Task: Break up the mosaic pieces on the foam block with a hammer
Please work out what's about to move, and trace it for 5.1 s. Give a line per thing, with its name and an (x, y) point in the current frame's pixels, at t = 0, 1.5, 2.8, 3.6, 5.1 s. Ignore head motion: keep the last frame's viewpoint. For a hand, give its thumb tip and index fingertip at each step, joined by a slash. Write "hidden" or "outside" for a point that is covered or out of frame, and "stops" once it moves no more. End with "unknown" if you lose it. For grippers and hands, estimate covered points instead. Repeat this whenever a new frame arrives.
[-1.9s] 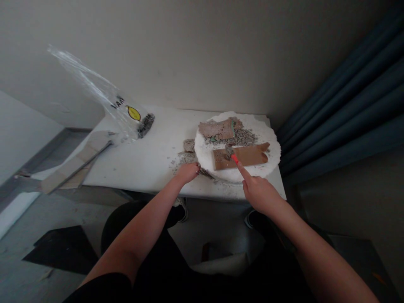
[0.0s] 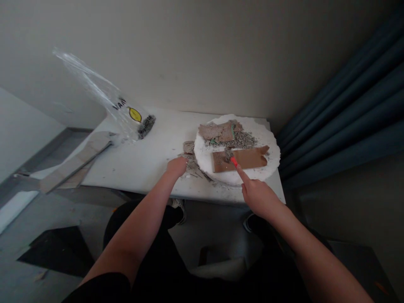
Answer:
left hand: (184, 166)/(187, 165) (217, 158)/(218, 160) (222, 161)/(222, 162) stops

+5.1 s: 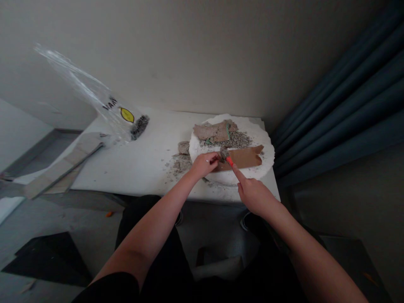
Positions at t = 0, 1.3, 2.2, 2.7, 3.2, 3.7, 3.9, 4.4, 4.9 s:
red-handled claw hammer: (232, 162) (232, 164) (231, 164) (231, 165) (240, 163) (241, 163) (240, 163) (223, 166) (246, 157)
left hand: (217, 162)/(219, 162) (218, 164)/(217, 150) (204, 156)/(205, 144) (183, 151)/(184, 144) unknown
right hand: (241, 186)/(233, 164) (238, 184)/(239, 166) (236, 185)/(235, 166) (238, 185)/(236, 168) (245, 179)/(244, 164) (245, 179)/(244, 165) (244, 179)/(243, 165) (233, 189)/(229, 167) (249, 174)/(248, 157)

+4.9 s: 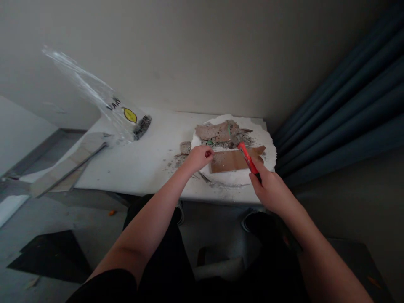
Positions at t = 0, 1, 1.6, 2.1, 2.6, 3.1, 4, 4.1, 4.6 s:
red-handled claw hammer: (248, 157) (241, 163) (241, 162) (242, 163) (242, 162) (241, 162) (241, 162) (241, 162) (244, 157)
left hand: (211, 157)/(213, 157) (185, 179)/(181, 175) (187, 174)/(187, 175) (209, 163)/(210, 162) (225, 165)/(228, 166) (224, 163)/(223, 165) stops
right hand: (251, 175)/(250, 158) (245, 176)/(242, 166) (245, 176)/(242, 164) (245, 176)/(242, 165) (245, 176)/(242, 164) (245, 176)/(242, 165) (245, 176)/(242, 165) (245, 176)/(242, 166) (247, 178)/(245, 160)

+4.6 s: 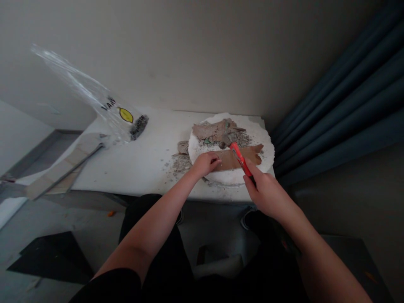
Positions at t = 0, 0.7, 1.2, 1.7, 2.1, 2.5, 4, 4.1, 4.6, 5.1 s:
red-handled claw hammer: (241, 157) (233, 162) (233, 163) (232, 164) (234, 162) (232, 164) (231, 165) (236, 163) (232, 167) (243, 162)
left hand: (222, 161)/(218, 166) (222, 162)/(218, 165) (222, 163)/(217, 164) (217, 164)/(216, 162) (218, 162)/(215, 162) (211, 166)/(210, 167) (191, 157)/(191, 154) (191, 161)/(189, 161) (190, 183)/(185, 185) (189, 180)/(188, 177)
right hand: (244, 178)/(241, 160) (240, 183)/(237, 164) (239, 184)/(236, 165) (240, 184)/(237, 164) (241, 183)/(238, 163) (241, 184)/(237, 165) (238, 185)/(235, 167) (242, 182)/(239, 165) (240, 183)/(233, 167) (247, 176)/(244, 163)

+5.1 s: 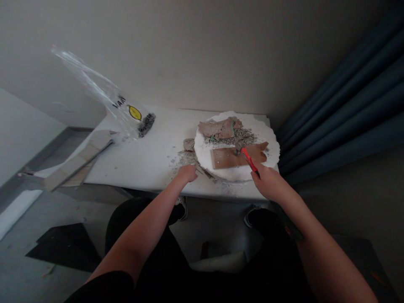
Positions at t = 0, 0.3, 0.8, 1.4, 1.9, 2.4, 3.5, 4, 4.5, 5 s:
red-handled claw hammer: (249, 159) (248, 158) (248, 159) (248, 158) (248, 158) (248, 158) (240, 159) (241, 159) (239, 162) (244, 157)
left hand: (195, 176)/(194, 174) (193, 174)/(193, 172) (194, 164)/(192, 162) (224, 157)/(224, 158) (227, 157)/(227, 157) (227, 157)/(227, 158) (227, 159)/(225, 161) (227, 159)/(225, 159) (216, 153)/(219, 148) (225, 161)/(226, 158)
right hand: (253, 172)/(250, 160) (252, 172)/(249, 160) (252, 172)/(248, 161) (252, 173)/(249, 159) (252, 173)/(249, 160) (252, 173)/(249, 159) (248, 178)/(244, 159) (246, 178)/(243, 159) (245, 179)/(241, 160) (249, 177)/(246, 159)

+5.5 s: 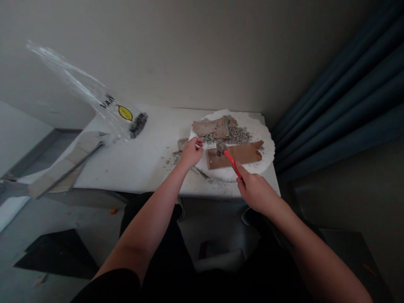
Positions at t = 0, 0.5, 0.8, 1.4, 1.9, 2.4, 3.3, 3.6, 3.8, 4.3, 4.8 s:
red-handled claw hammer: (232, 161) (238, 159) (240, 159) (241, 159) (242, 159) (241, 159) (241, 159) (241, 158) (242, 159) (243, 155) (236, 159)
right hand: (239, 180)/(234, 163) (244, 176)/(241, 161) (245, 174)/(242, 160) (245, 174)/(243, 159) (245, 174)/(244, 158) (245, 174)/(243, 159) (246, 174)/(245, 157) (246, 173)/(244, 158) (246, 174)/(244, 157) (247, 175)/(244, 156) (244, 178)/(240, 158)

